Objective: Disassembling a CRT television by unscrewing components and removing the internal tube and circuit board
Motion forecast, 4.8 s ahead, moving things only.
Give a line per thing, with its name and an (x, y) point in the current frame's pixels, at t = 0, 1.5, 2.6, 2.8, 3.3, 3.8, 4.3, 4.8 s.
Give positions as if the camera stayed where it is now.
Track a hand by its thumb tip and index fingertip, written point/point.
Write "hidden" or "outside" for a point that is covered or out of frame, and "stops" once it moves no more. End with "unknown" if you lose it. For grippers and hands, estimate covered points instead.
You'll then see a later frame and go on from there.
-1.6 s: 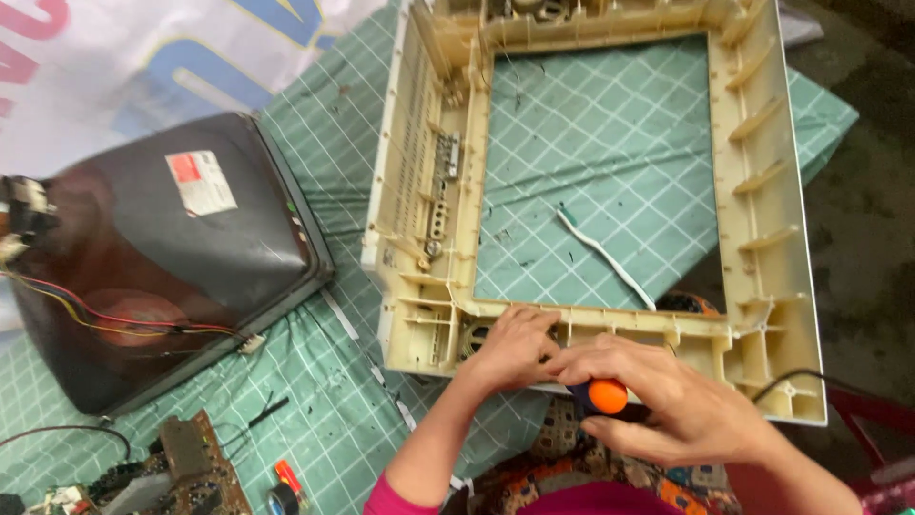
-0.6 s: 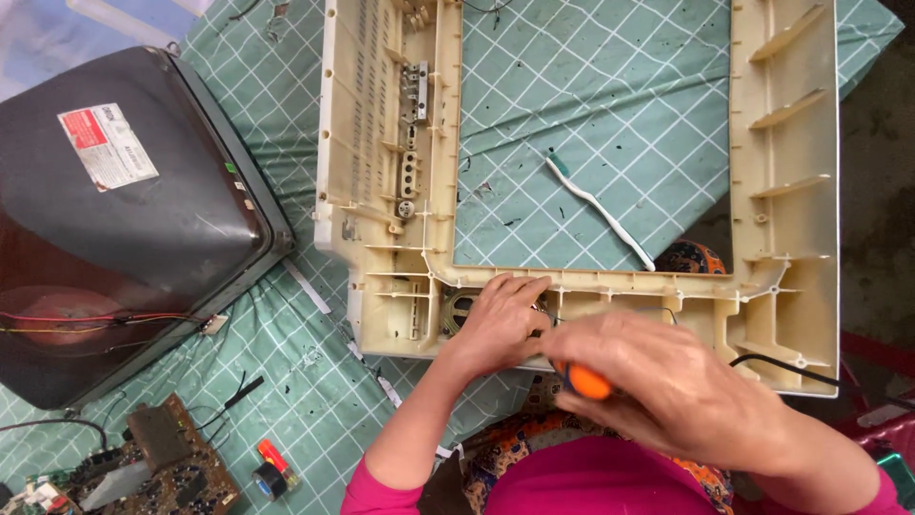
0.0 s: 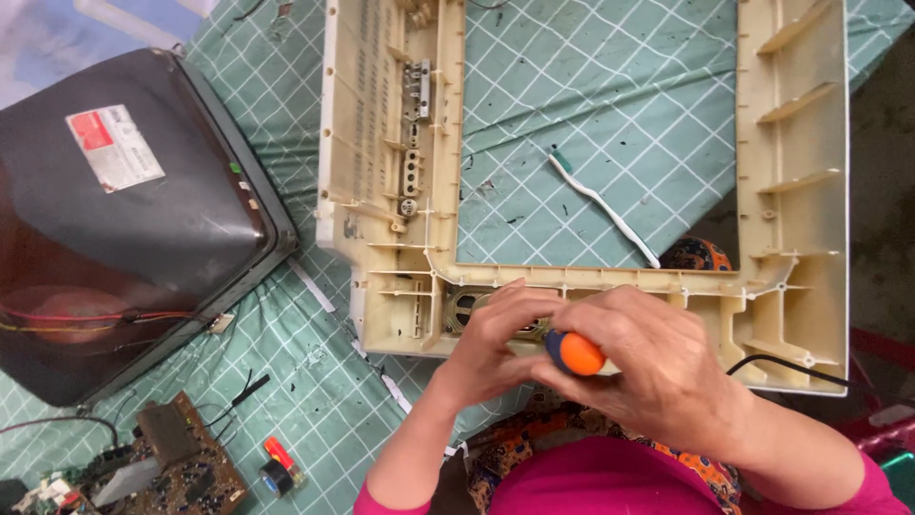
blue and orange screwdriver: (573, 351) (562, 369) (573, 381) (571, 376) (601, 382) (596, 386) (585, 393) (575, 361)
left hand: (561, 373)/(567, 313) (552, 375)/(553, 332) (562, 371)/(571, 352) (570, 364)/(558, 343) (572, 380)/(565, 339) (561, 371)/(564, 363) (561, 371)/(552, 359) (570, 395)/(554, 334)
right hand: (533, 365)/(557, 319) (535, 399)/(547, 342) (542, 414)/(547, 359) (529, 398)/(551, 350) (549, 426)/(562, 398) (577, 432)/(549, 393) (540, 443)/(543, 387) (538, 405)/(556, 338)

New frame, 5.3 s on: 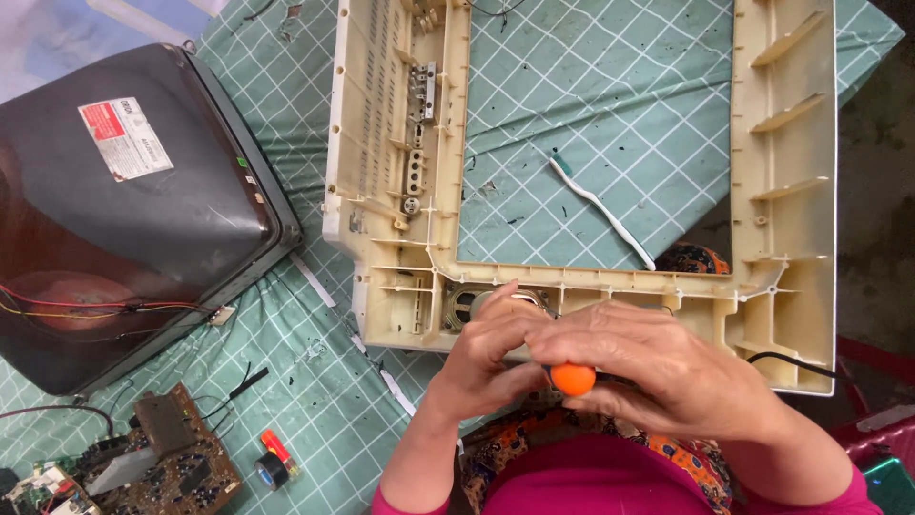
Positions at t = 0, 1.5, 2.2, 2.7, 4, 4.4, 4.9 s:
blue and orange screwdriver: (570, 378) (618, 390) (611, 409) (591, 410) outside outside outside
left hand: (553, 361)/(551, 342) (572, 369)/(574, 335) (562, 374)/(562, 353) (554, 382)/(564, 365) (564, 365)/(547, 343) (565, 365)/(550, 347) (558, 356)/(544, 339)
right hand: (574, 403)/(541, 354) (573, 423)/(557, 395) (565, 408)/(553, 408) (557, 472)/(529, 455) outside outside outside

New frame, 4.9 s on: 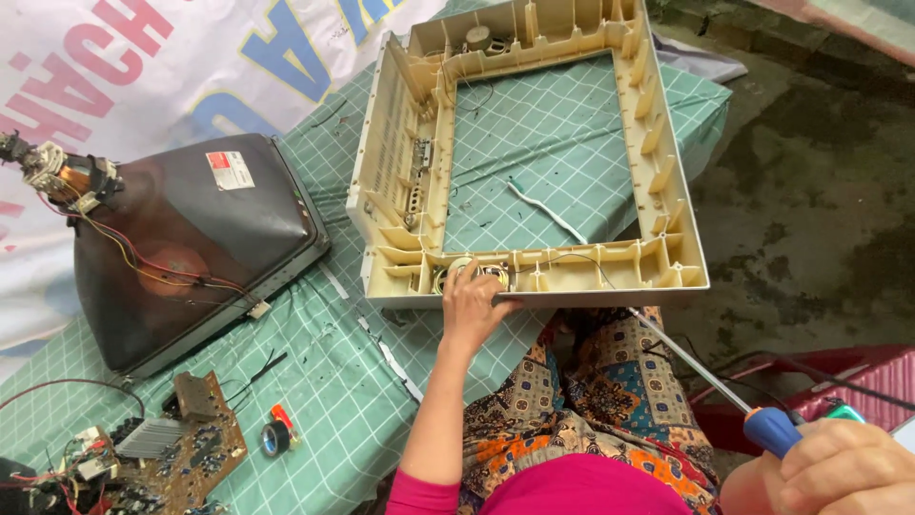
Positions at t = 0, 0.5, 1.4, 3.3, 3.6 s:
blue and orange screwdriver: (765, 425) (747, 407) (653, 327) hidden (437, 393)
white and green toothbrush: (548, 212) (548, 212) (548, 212) (484, 294) (377, 349)
left hand: (516, 305)/(504, 293) (518, 301)/(507, 287) (523, 307)/(507, 297) (501, 303)/(528, 308) (405, 332)/(425, 343)
right hand: outside/(816, 513) (823, 482)/(814, 492) (700, 364)/(699, 365) unknown

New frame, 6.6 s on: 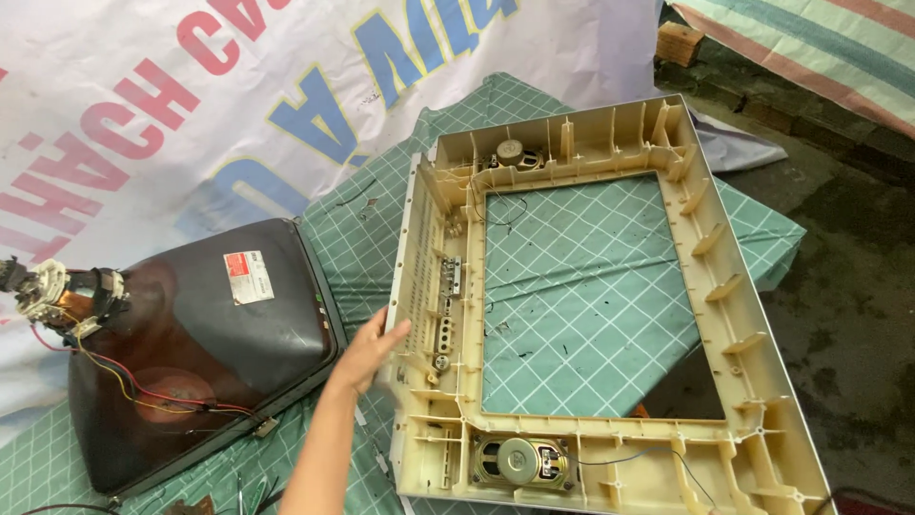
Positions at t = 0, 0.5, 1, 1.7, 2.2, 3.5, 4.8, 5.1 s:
cream plastic TV front frame: (583, 303) (582, 294) (562, 271) (540, 215) (543, 210) (545, 190) stops
left hand: (399, 326)/(390, 308) (415, 310)/(415, 296) (386, 306)/(392, 302) (393, 270)/(377, 266) (423, 253)/(421, 253) (433, 328)/(411, 308) (427, 509)/(400, 494) (424, 512)/(400, 497)

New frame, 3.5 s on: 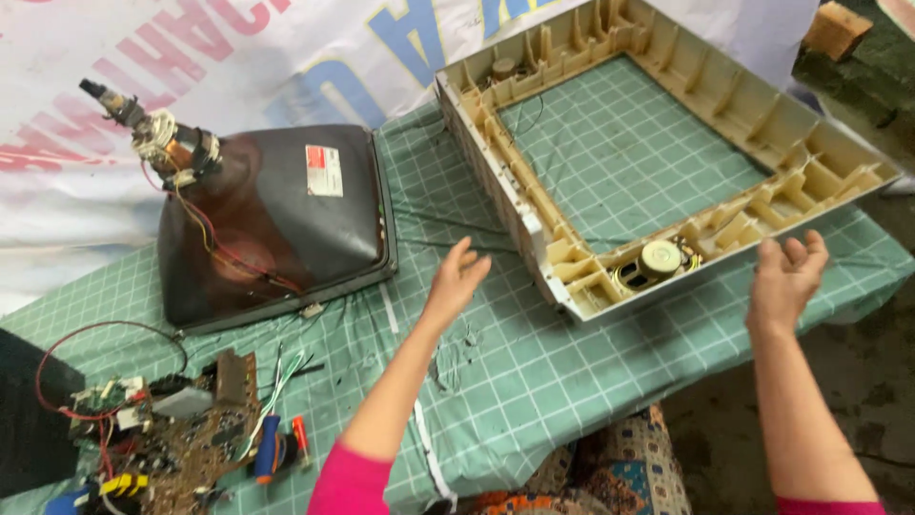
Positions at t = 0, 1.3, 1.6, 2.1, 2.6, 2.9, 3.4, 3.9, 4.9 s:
cream plastic TV front frame: (629, 160) (629, 160) (629, 160) (629, 160) (631, 152) (633, 148) (592, 161) (583, 137) (583, 137)
left hand: (486, 262)/(468, 239) (438, 422)/(417, 402) (435, 424)/(417, 404) (432, 423)/(416, 405) (437, 428)/(428, 415) (434, 430)/(429, 418) (426, 444)/(415, 429) (374, 456)/(359, 443) (377, 448)/(367, 435)
right hand: (772, 241)/(808, 233) (582, 340)/(587, 304) (580, 337)/(589, 304) (571, 329)/(586, 304) (575, 303)/(589, 301) (598, 291)/(614, 296) (611, 283)/(628, 289) (614, 288)/(630, 287) (612, 289)/(621, 286)

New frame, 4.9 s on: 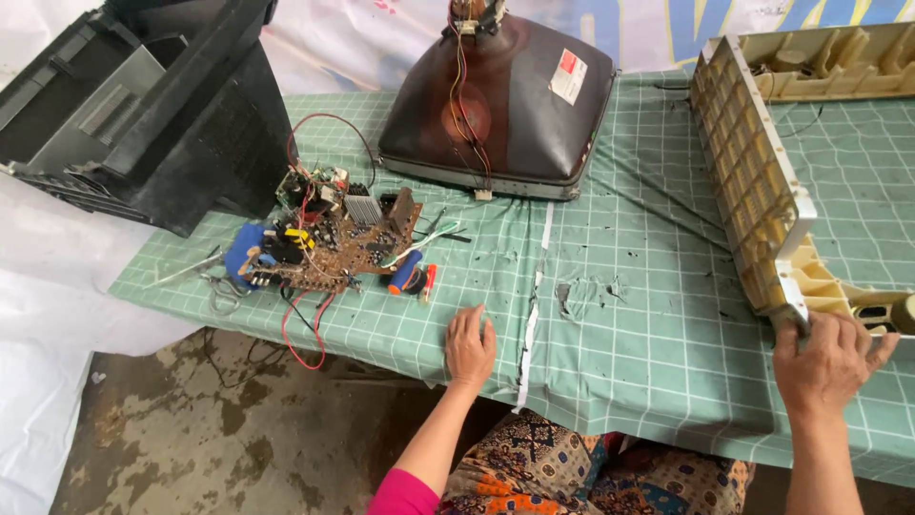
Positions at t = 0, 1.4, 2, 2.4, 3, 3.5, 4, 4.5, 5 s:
blue and orange screwdriver: (405, 270) hidden hidden (359, 344) (249, 324) (268, 291) (267, 287) (261, 278) (261, 278)
white and green toothbrush: (423, 243) (439, 231) (438, 217) (336, 284) (215, 308) (230, 278) (238, 277) (226, 267) (226, 267)
left hand: (488, 321)/(483, 307) (430, 251)/(423, 239) (426, 240)/(424, 236) (366, 316)/(367, 329) (240, 313)/(245, 319) (250, 284)/(248, 292) (245, 287)/(253, 292) (236, 290)/(243, 292) (357, 267)/(315, 242)
right hand: (794, 323)/(808, 325) (707, 293)/(712, 284) (641, 295)/(631, 298) (609, 310)/(601, 310) (583, 325)/(581, 317) (590, 298)/(587, 290) (579, 312)/(575, 304) (545, 319)/(540, 311) (433, 282)/(439, 255)

